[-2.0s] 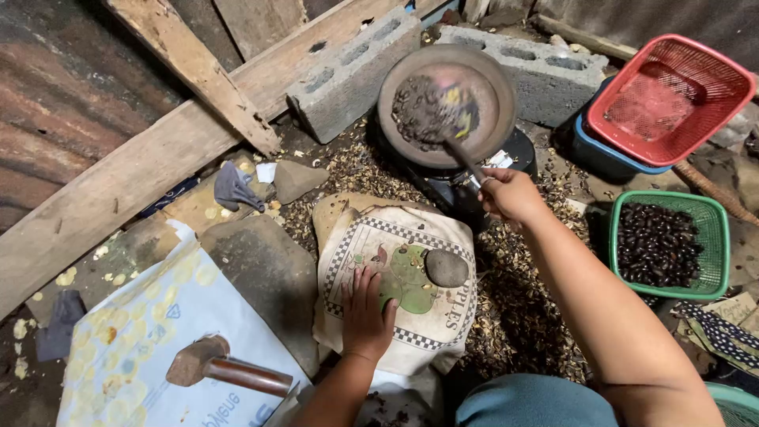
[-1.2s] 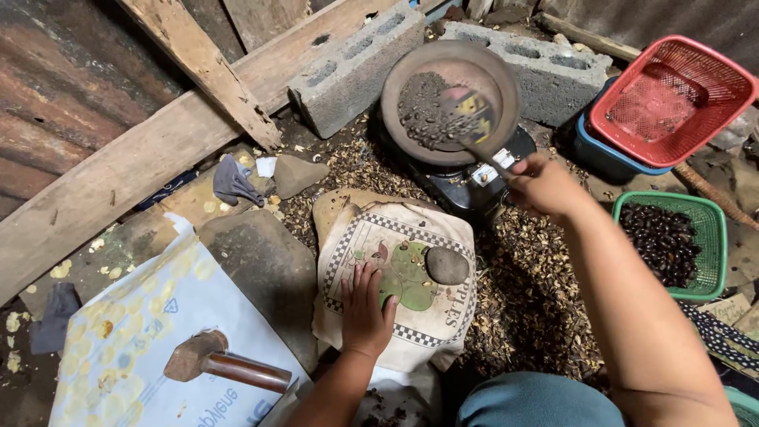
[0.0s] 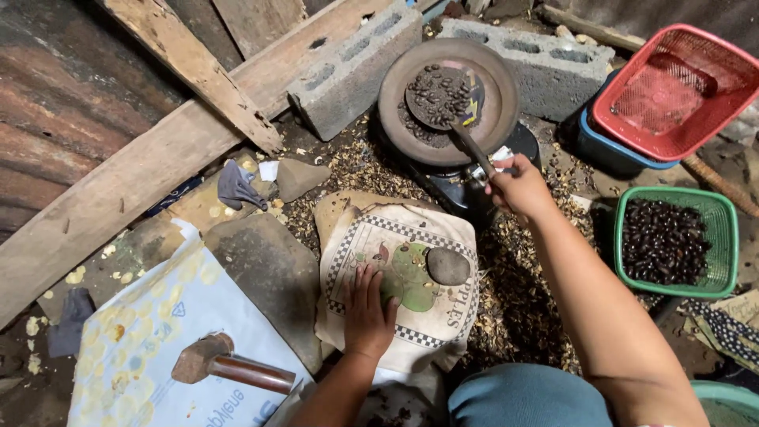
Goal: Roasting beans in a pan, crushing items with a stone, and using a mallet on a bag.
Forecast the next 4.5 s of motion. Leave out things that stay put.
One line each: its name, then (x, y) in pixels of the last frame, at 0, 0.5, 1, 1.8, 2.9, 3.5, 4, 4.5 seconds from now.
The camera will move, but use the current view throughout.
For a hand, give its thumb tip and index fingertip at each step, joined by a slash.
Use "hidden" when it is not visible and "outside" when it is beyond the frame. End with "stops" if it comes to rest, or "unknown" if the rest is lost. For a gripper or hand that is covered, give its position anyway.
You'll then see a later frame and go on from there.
slotted metal skimmer with wooden handle: (458, 128) (460, 128) (492, 135) (452, 137) (488, 125) (450, 137) (454, 128) (459, 142)
left hand: (396, 301)/(379, 274) (397, 296)/(381, 272) (397, 295)/(382, 271) (397, 297)/(382, 274) (396, 296)/(380, 273) (396, 296)/(381, 271) (396, 295)/(381, 271) (410, 293)/(414, 283)
right hand: (493, 173)/(497, 168) (499, 174)/(502, 165) (542, 181)/(539, 168) (497, 173)/(499, 167) (526, 173)/(529, 161) (497, 173)/(502, 165) (500, 167)/(506, 160) (478, 141)/(494, 137)

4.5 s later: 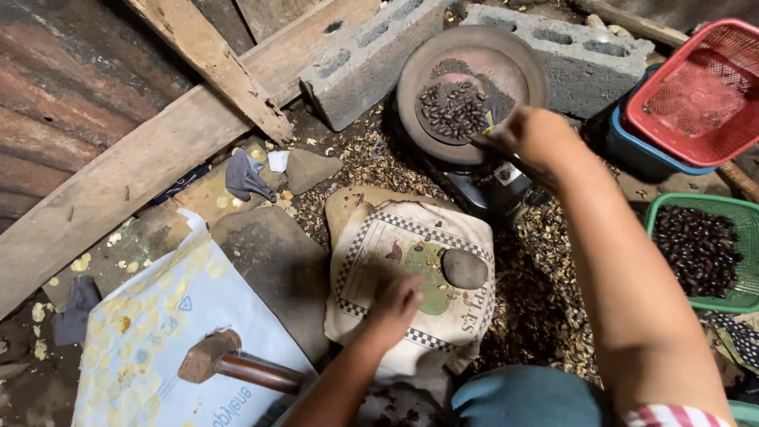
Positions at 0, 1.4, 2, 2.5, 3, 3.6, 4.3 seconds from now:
slotted metal skimmer with wooden handle: (477, 135) (457, 131) stops
round grey stone: (465, 269) (451, 246) (400, 252) (407, 255) (409, 251) (399, 246) (389, 247)
left hand: (419, 292)/(422, 281) (400, 269)/(401, 254) (392, 265)/(391, 250) (397, 259)/(389, 251) (376, 266)/(378, 248) (380, 264)/(375, 251) (378, 269)/(371, 257)
right hand: (497, 135)/(515, 131) (446, 243)/(450, 228) (408, 267)/(404, 238) (415, 268)/(416, 242) (417, 261)/(422, 238) (406, 253)/(409, 230) (399, 258)/(397, 232)

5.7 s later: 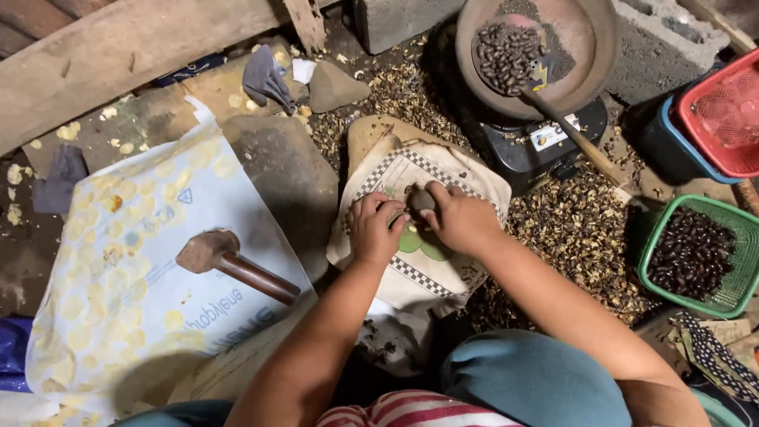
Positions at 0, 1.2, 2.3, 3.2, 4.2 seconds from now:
round grey stone: (423, 203) (406, 193) (393, 192) (455, 215) (457, 208)
left hand: (407, 219)/(403, 207) (383, 212)/(383, 203) (399, 232)/(372, 192) (413, 321)/(417, 319) (390, 358)/(384, 345)
right hand: (430, 215)/(432, 189) (410, 205)/(410, 182) (399, 205)/(395, 180) (503, 272)/(501, 255) (449, 240)/(445, 200)

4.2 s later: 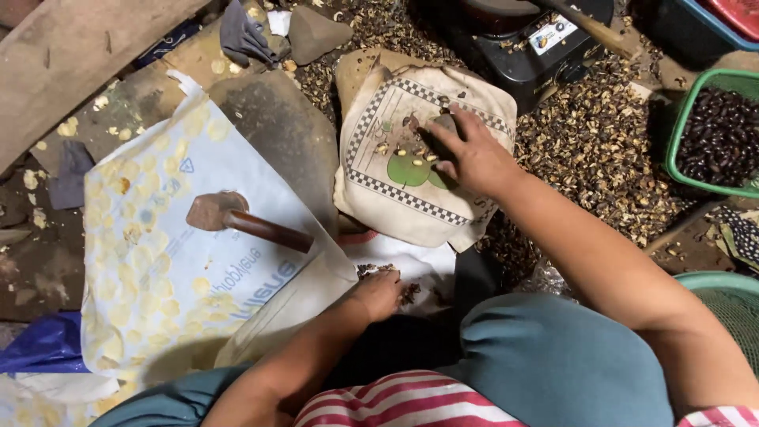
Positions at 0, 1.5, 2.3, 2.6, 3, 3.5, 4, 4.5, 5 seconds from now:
round grey stone: (444, 132) (433, 111) (450, 103) stops
mallet with brown handle: (242, 221) (242, 221) (242, 221) (242, 221) (242, 221) (204, 175) (45, 95) (135, 115) (172, 122)
handful of pale shelled kernels: (413, 158) hidden (371, 186) (378, 168) (186, 130) hidden hidden hidden hidden
left hand: (405, 298)/(397, 287) (368, 147)/(374, 150) (363, 161)/(373, 167) (368, 148)/(376, 152) (176, 116)/(186, 99) (190, 181)/(191, 175) (199, 130)/(168, 114) (190, 197)/(186, 193) (195, 204)/(199, 198)
right hand: (439, 166)/(427, 123) (424, 124)/(420, 119) (411, 178)/(403, 173) (390, 173)/(381, 153) (324, 154)/(319, 145) (252, 187)/(273, 170) (140, 99)/(161, 107) (186, 122)/(205, 103) (205, 129)/(221, 113)

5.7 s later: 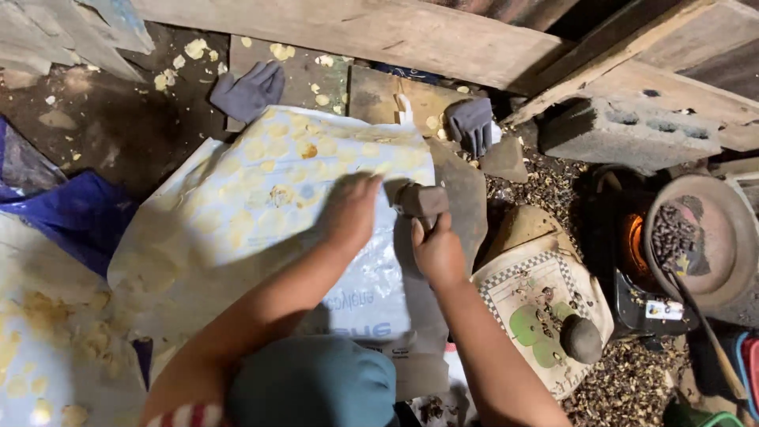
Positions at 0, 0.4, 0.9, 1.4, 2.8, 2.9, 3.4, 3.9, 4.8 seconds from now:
slotted metal skimmer with wooden handle: (680, 285) (680, 285) (680, 285) (680, 285) (680, 285) (680, 285) (680, 285) (684, 321) outside
mallet with brown handle: (428, 216) (449, 190) (487, 211) (417, 198) (378, 245) (366, 252) stops
left hand: (373, 192)/(381, 176) (330, 236)/(334, 230) (390, 212)/(395, 183) (315, 272)/(314, 244) (326, 224)/(334, 202) (313, 223)/(325, 199) (373, 415)/(415, 337) (349, 400)/(373, 343) (330, 356)/(352, 334)
right hand: (420, 223)/(440, 221) (431, 197)/(455, 199) (461, 223)/(458, 218) (405, 208)/(427, 215) (397, 271)/(403, 267) (464, 307)/(467, 310) (717, 351)/(744, 378) (702, 385)/(691, 372) (738, 408)/(749, 406)

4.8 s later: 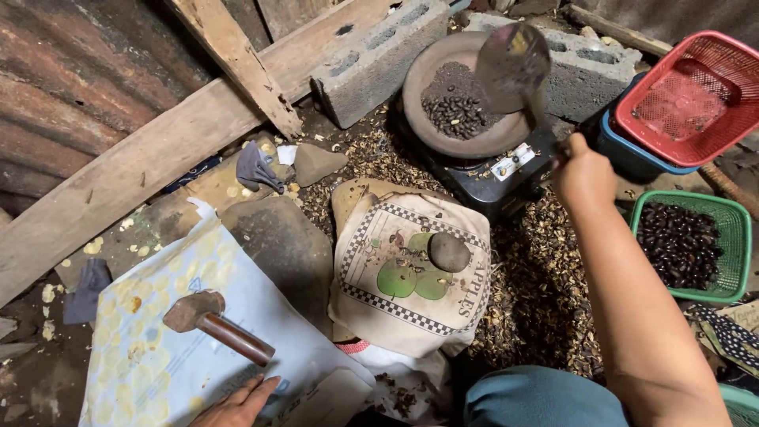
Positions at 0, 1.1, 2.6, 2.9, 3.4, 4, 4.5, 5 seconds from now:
slotted metal skimmer with wooden handle: (531, 104) (514, 117) (518, 120) (522, 120) (518, 121) (518, 128) (545, 122) (512, 124)
round grey stone: (448, 251) (464, 249) (442, 290) stops
left hand: (255, 414)/(275, 381) (361, 253)/(340, 235) (415, 275)/(416, 264) stops
right hand: (562, 160)/(567, 150) (464, 263)/(457, 233) (546, 178)/(546, 162) (547, 210)/(547, 176) (537, 192)/(535, 169) (551, 199)/(550, 176) (570, 187)/(570, 171) (566, 192)/(558, 173)

